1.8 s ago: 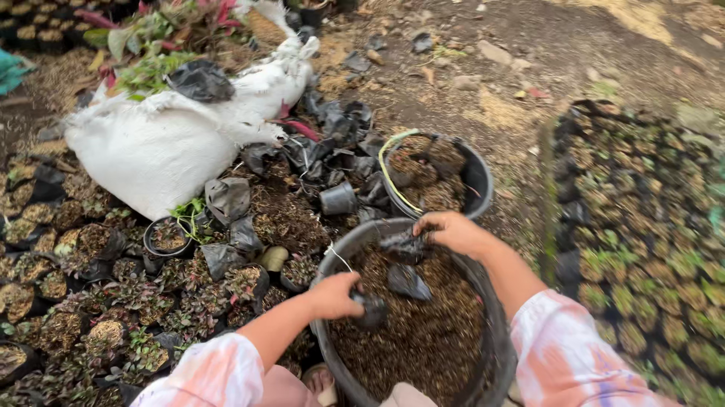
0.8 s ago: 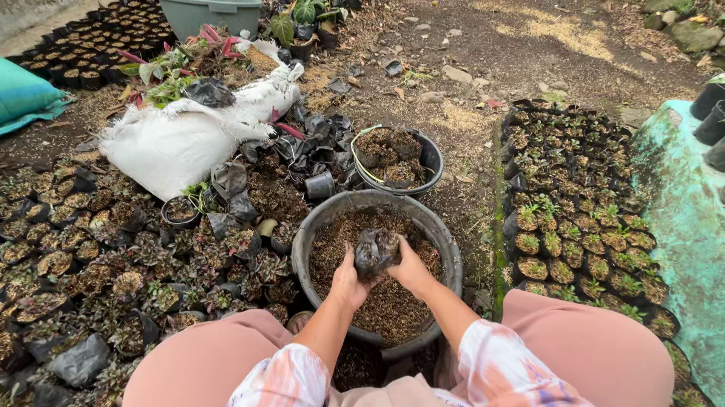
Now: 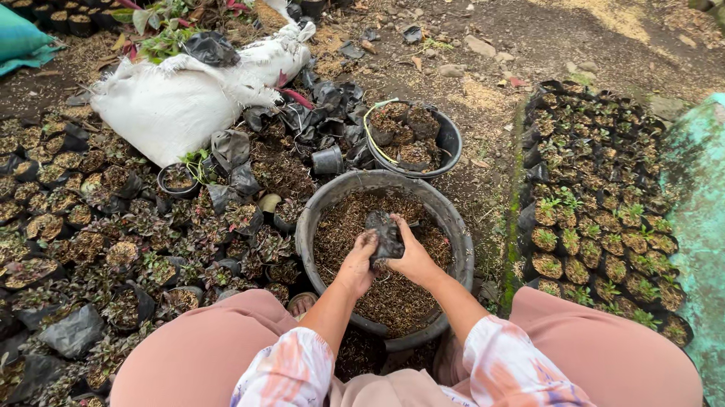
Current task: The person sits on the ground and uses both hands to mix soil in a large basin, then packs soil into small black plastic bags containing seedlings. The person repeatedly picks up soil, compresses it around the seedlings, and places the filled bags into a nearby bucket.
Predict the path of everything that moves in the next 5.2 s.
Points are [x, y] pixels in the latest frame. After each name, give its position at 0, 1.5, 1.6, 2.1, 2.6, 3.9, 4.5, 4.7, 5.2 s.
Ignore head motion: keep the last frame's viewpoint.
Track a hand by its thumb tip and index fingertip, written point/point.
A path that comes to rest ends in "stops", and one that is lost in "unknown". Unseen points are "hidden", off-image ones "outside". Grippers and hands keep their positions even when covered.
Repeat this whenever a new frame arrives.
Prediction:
soil-filled black plastic bag: [384, 241] [369, 252] [373, 254] [377, 258] [389, 253] [386, 251] [385, 245] [382, 235] [386, 238]
left hand: [374, 236]/[376, 231] [347, 233]/[354, 236] [356, 235]/[361, 235] [364, 242]/[376, 248] [367, 248]/[371, 254] [374, 249]/[378, 249] [373, 242]/[377, 239] [373, 244]/[369, 219] [358, 283]/[357, 261]
right hand: [387, 263]/[393, 217] [417, 230]/[422, 213] [382, 247]/[387, 227] [380, 263]/[375, 235] [388, 258]/[390, 236] [395, 262]/[390, 236] [396, 247]/[390, 234] [396, 239]/[391, 227] [398, 229]/[395, 219]

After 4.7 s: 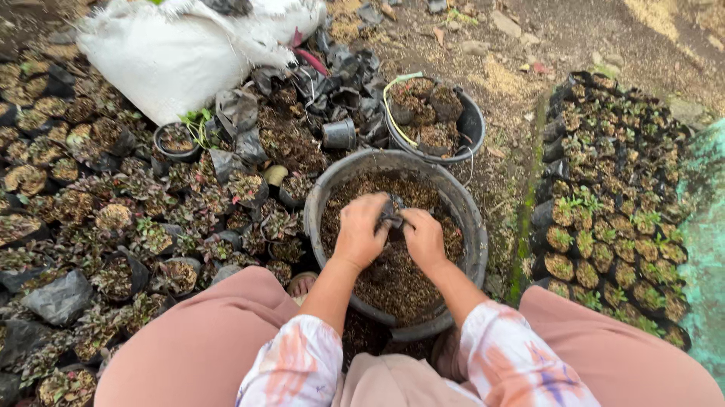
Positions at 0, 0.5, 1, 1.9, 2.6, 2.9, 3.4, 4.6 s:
soil-filled black plastic bag: [391, 217] [393, 220] [331, 117] stops
left hand: [384, 227]/[383, 201] [361, 263]/[361, 241] [354, 249]/[357, 235] [362, 274]/[373, 271] [338, 248]/[328, 230] [355, 242]/[333, 236] [340, 226]/[343, 232] [354, 238]/[327, 234]
right hand: [407, 223]/[403, 210] [408, 212]/[406, 201] [379, 251]/[374, 234] [397, 189]/[390, 175] [428, 245]/[435, 233] [405, 272]/[423, 254] [402, 241]/[400, 234] [430, 228]/[427, 220]

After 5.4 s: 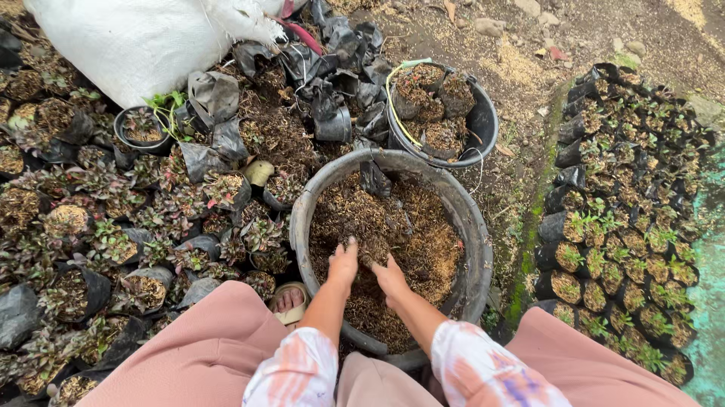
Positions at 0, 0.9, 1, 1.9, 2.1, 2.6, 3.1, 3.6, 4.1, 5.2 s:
left hand: [353, 236]/[338, 241] [340, 229]/[320, 227] [345, 231]/[324, 228] [344, 238]/[325, 233] [365, 255]/[343, 241] [363, 238]/[353, 217] [353, 237]/[335, 232] [358, 246]/[333, 230] [346, 233]/[333, 229] [282, 145]/[283, 143]
right hand: [369, 261]/[386, 249] [414, 251]/[405, 244] [417, 248]/[434, 227] [404, 254]/[395, 245] [395, 266]/[414, 251] [412, 225]/[415, 221] [351, 307]/[347, 265] [418, 241]/[433, 231] [363, 237]/[369, 213] [421, 293]/[415, 268]

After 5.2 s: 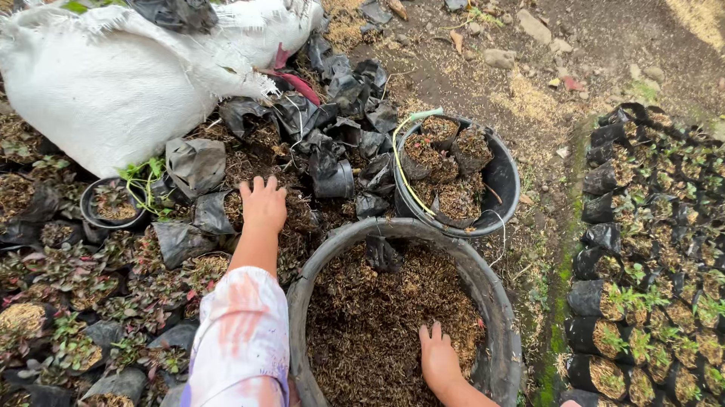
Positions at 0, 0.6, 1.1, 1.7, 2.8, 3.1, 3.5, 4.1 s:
left hand: [279, 198]/[281, 194] [272, 178]/[272, 169] [370, 300]/[367, 294] [257, 248]/[250, 242] [211, 228]/[221, 209] [239, 235]/[248, 224] [261, 221]/[264, 215] [247, 210]/[258, 200]
right hand: [434, 355]/[427, 325] [430, 343]/[421, 317] [398, 327]/[394, 299] [423, 335]/[423, 326] [422, 356]/[423, 339] [423, 356]/[424, 337] [422, 360]/[422, 344] [423, 365]/[424, 348]

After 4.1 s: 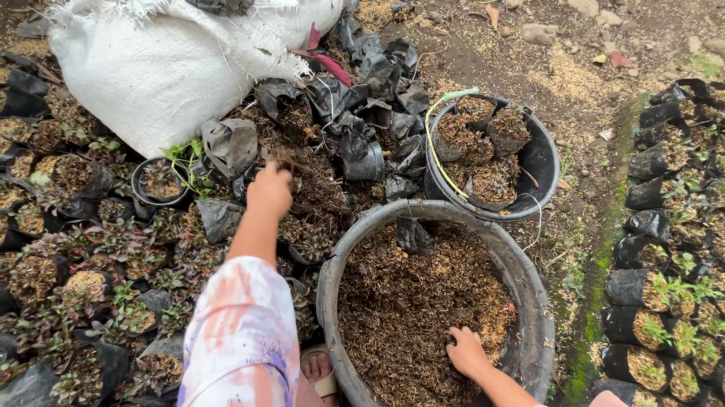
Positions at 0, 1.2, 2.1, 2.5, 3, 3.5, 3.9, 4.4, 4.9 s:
left hand: [279, 190]/[290, 181] [298, 179]/[304, 175] [426, 310]/[410, 266] [431, 302]/[427, 288] [448, 304]/[454, 289] [451, 294]/[445, 275] [381, 286]/[369, 265] [381, 286]/[374, 274] [370, 275]/[356, 259]
right hand: [449, 346]/[450, 330] [440, 329]/[440, 318] [443, 306]/[433, 284] [435, 326]/[431, 290] [526, 313]/[515, 292] [451, 316]/[439, 285] [426, 350]/[422, 324] [473, 288]/[488, 278] [431, 278]/[431, 264]

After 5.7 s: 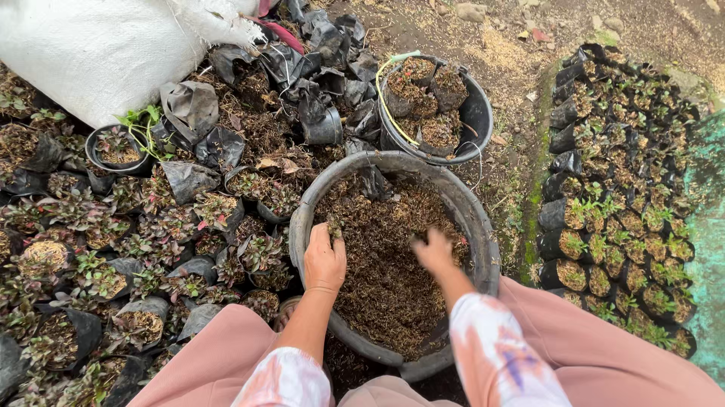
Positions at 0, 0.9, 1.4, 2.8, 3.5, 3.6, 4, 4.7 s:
empty black plastic bag: [376, 183] [396, 207] [381, 232] [371, 257] [357, 252] [360, 256] [370, 263] [381, 266]
left hand: [337, 235]/[330, 225] [347, 233]/[333, 210] [366, 232]/[372, 235] [349, 260]/[361, 241] [344, 257]/[348, 233] [346, 259]/[352, 235] [355, 268]/[363, 243] [371, 271]/[373, 241]
right hand: [408, 238]/[430, 228] [404, 211]/[400, 193] [382, 244]/[390, 221] [399, 245]/[388, 242] [391, 294]/[387, 265] [404, 294]/[404, 265] [400, 303]/[393, 279] [398, 259]/[389, 230]

